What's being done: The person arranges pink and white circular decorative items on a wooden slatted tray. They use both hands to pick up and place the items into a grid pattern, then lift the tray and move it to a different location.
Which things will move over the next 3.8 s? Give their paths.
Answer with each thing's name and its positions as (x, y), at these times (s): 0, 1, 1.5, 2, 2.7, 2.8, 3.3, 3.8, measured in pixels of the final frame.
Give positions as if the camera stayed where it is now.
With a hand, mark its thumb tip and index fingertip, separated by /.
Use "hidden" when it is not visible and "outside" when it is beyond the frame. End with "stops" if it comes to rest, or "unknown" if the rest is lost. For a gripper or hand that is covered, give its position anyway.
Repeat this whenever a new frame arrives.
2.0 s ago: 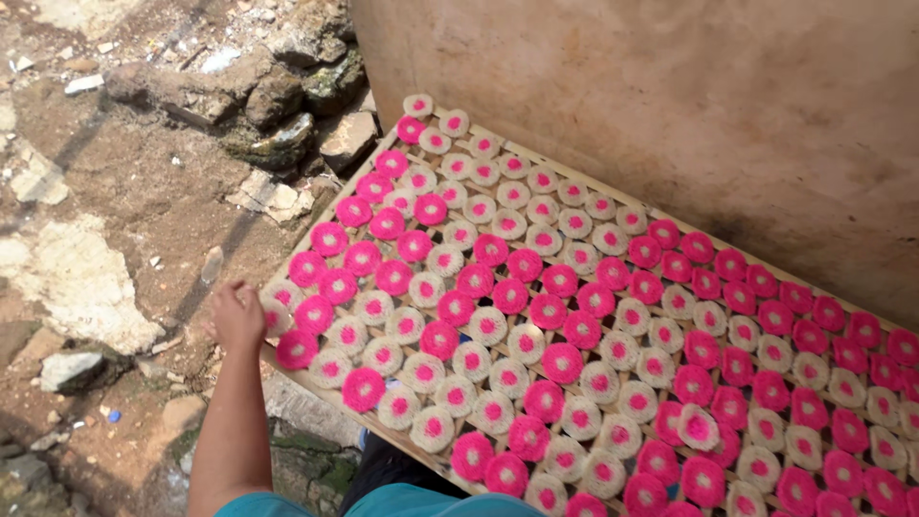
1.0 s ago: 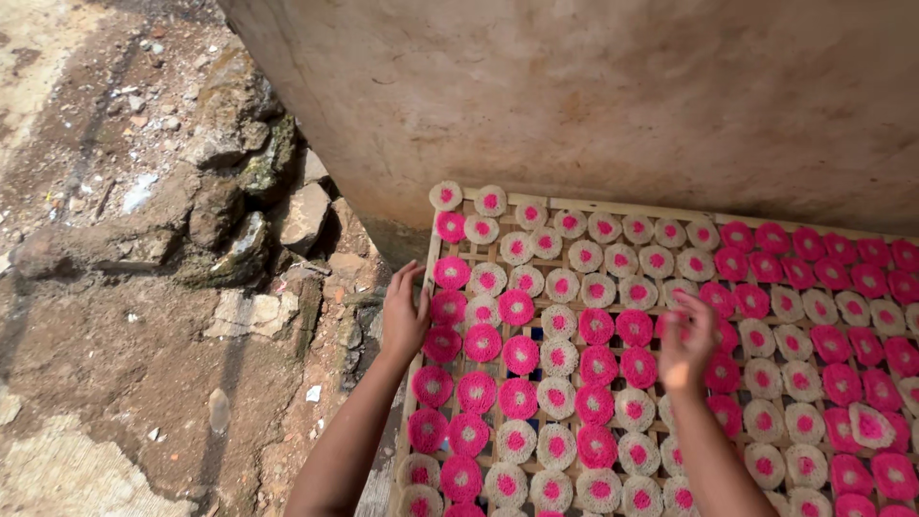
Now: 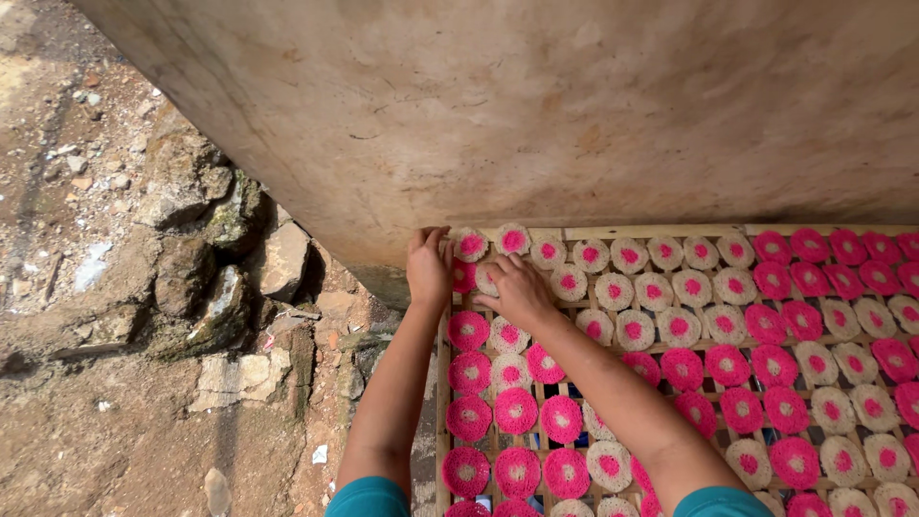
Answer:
pink cracker with white center: (467, 330) (469, 317) (466, 295) stops
pink cracker with white center: (470, 372) (470, 372) (470, 372) (471, 346) (466, 335) stops
pink cracker with white center: (468, 418) (468, 418) (468, 418) (468, 418) (487, 420) (489, 416) (473, 373) (473, 373)
pink cracker with white center: (465, 471) (465, 471) (465, 471) (465, 471) (465, 471) (465, 471) (484, 468) (481, 451)
white cracker with pink center: (490, 276) (502, 259) stops
white cracker with pink center: (508, 333) (505, 298) stops
left hand: (451, 245)/(447, 230) (468, 318)/(453, 295) (455, 339)/(459, 329) (465, 359)/(462, 353) (488, 429)/(479, 429) (491, 435)/(483, 435) (471, 455)/(462, 434) (477, 471)/(474, 459)
right hand: (481, 293)/(485, 266) (507, 328)/(507, 321) (507, 369)/(509, 356) (519, 401)/(521, 392) (526, 498)/(525, 472) (528, 515)/(528, 491) outside/(530, 510) outside

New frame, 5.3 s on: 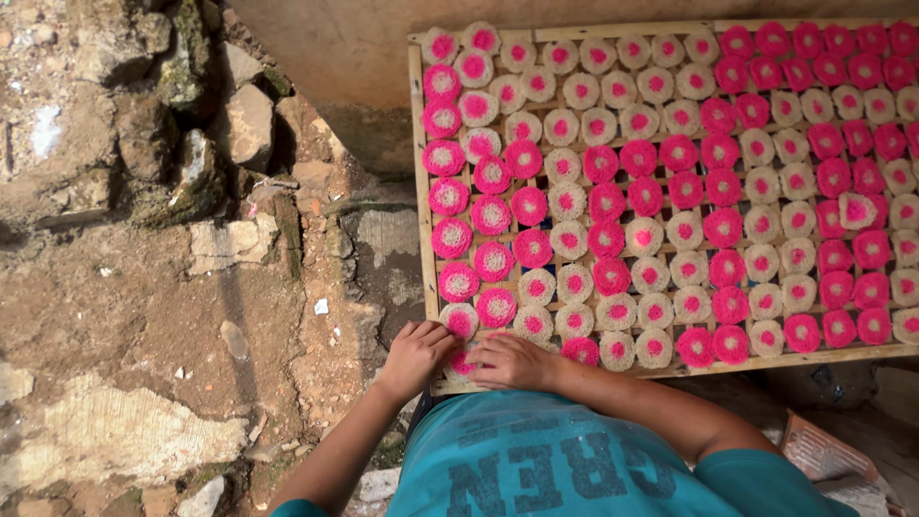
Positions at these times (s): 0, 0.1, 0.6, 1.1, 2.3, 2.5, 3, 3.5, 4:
left hand: (453, 349)/(454, 339) (455, 334)/(458, 315) (514, 81)/(509, 37) (509, 46)/(498, 14) (505, 81)/(494, 61) (511, 76)/(509, 71) (517, 120)/(499, 99) (523, 118)/(515, 108) (519, 167)/(513, 137)
right hand: (481, 385)/(476, 375) (494, 357)/(493, 347) (576, 67)/(572, 38) (567, 37)/(571, 3) (557, 116)/(559, 95) (557, 110)/(561, 105) (553, 70)/(540, 45) (561, 58)/(552, 25) (563, 160)/(573, 134)

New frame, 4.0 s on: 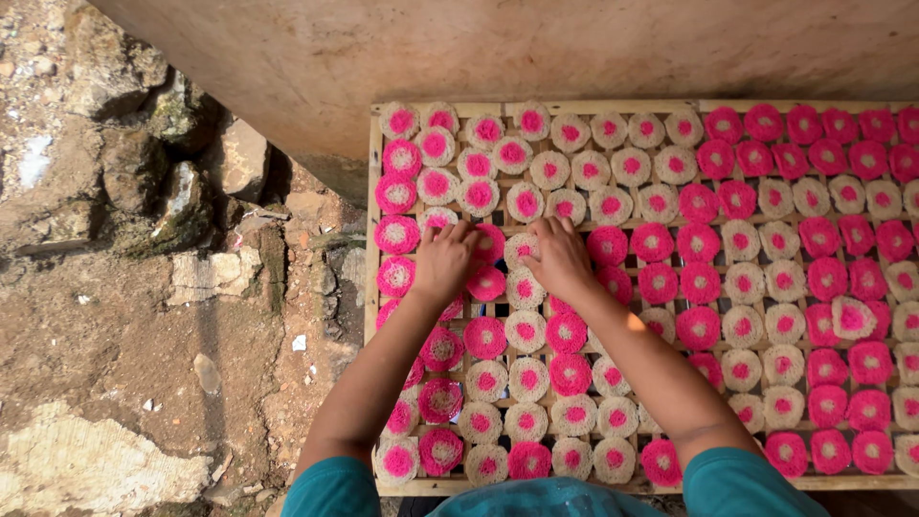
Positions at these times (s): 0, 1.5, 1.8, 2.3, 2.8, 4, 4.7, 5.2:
left hand: (481, 263)/(477, 232) (452, 314)/(440, 291) (436, 336)/(431, 319) (445, 391)/(441, 368) (438, 407)/(439, 397) (475, 380)/(469, 328) (550, 248)/(528, 202) (549, 146)/(540, 106)
right hand: (526, 260)/(536, 235) (489, 383)/(499, 358) (498, 370)/(504, 368) (503, 432)/(507, 423) (495, 480)/(503, 451) (460, 413)/(498, 366) (568, 248)/(587, 199) (591, 142)/(598, 125)

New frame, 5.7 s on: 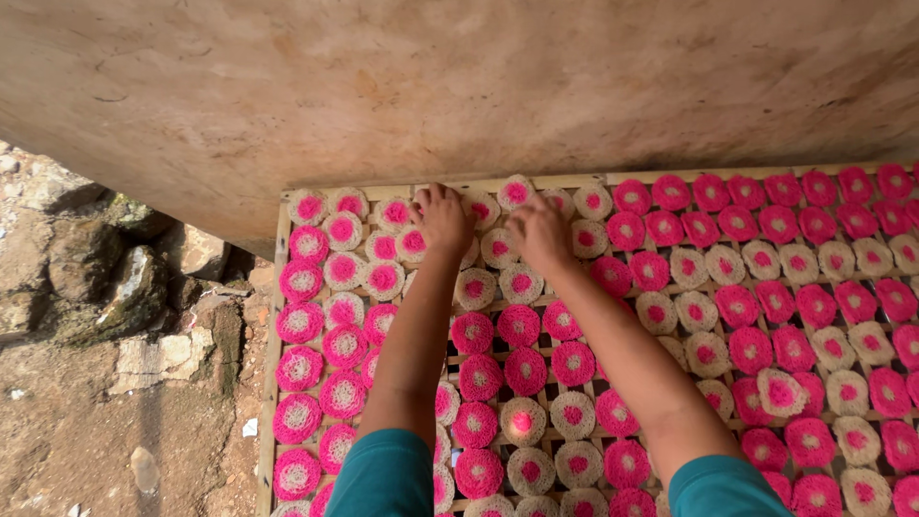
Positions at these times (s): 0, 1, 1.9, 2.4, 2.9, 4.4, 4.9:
left hand: (473, 212)/(453, 193) (455, 243)/(454, 241) (462, 328)/(459, 312) (474, 337)/(472, 331) (478, 381)/(465, 362) (427, 477)/(448, 445) (434, 428)/(442, 411)
right hand: (511, 233)/(518, 219) (524, 276)/(528, 263) (532, 373)/(536, 349) (531, 398)/(533, 384) (521, 440)/(524, 419) (508, 493)/(511, 485) outside

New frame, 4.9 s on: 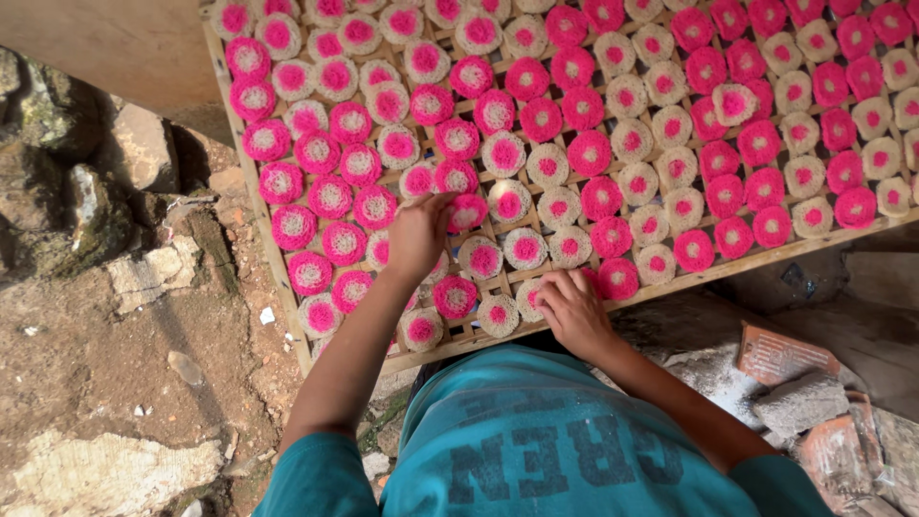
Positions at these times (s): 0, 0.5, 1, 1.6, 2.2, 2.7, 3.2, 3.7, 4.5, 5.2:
left hand: (449, 205)/(452, 191) (495, 330)/(512, 298) (511, 283)/(500, 245) (520, 196)/(494, 147) outside outside outside outside (510, 40)/(506, 4) (513, 10)/(514, 2)
right hand: (538, 309)/(540, 293) (553, 305)/(557, 295) (576, 223)/(579, 210) (560, 123)/(571, 68) outside outside outside (557, 15)/(539, 11) (561, 60)/(557, 45) (566, 107)/(566, 94)

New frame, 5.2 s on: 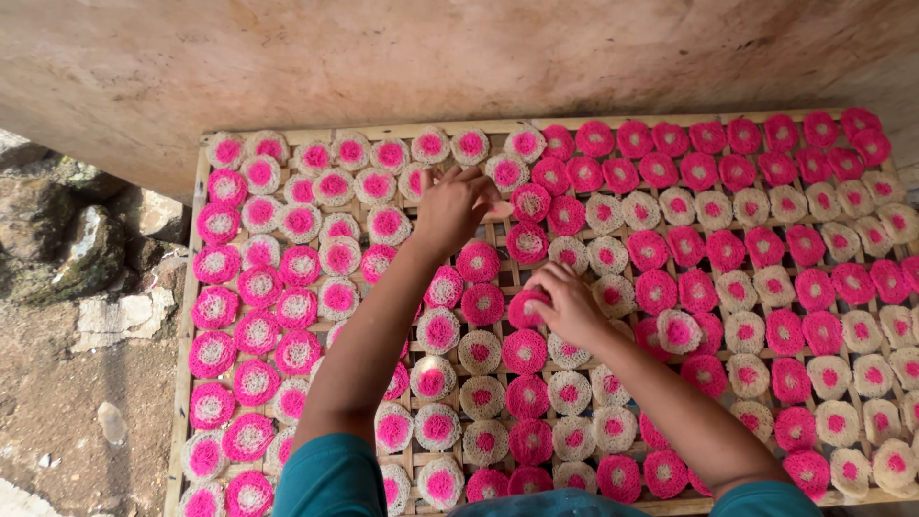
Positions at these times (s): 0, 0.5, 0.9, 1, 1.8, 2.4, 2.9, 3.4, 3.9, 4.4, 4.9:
left hand: (486, 209)/(488, 202) (480, 256)/(473, 227) (487, 270)/(486, 260) (486, 286)/(484, 273) (466, 396)/(469, 378) (477, 419)/(480, 413) (486, 453)/(477, 439) outside/(493, 483) outside/(495, 496) (504, 479)/(494, 433) (538, 350)/(516, 294)
right hand: (525, 300)/(528, 288) (485, 311)/(495, 282) (503, 319)/(501, 312) (519, 331)/(518, 316) (527, 392)/(526, 385) (536, 450)/(536, 429) (537, 452)/(541, 444) (539, 482)/(531, 467) (539, 448)/(529, 417) (547, 383)/(556, 339) (589, 280)/(610, 235)

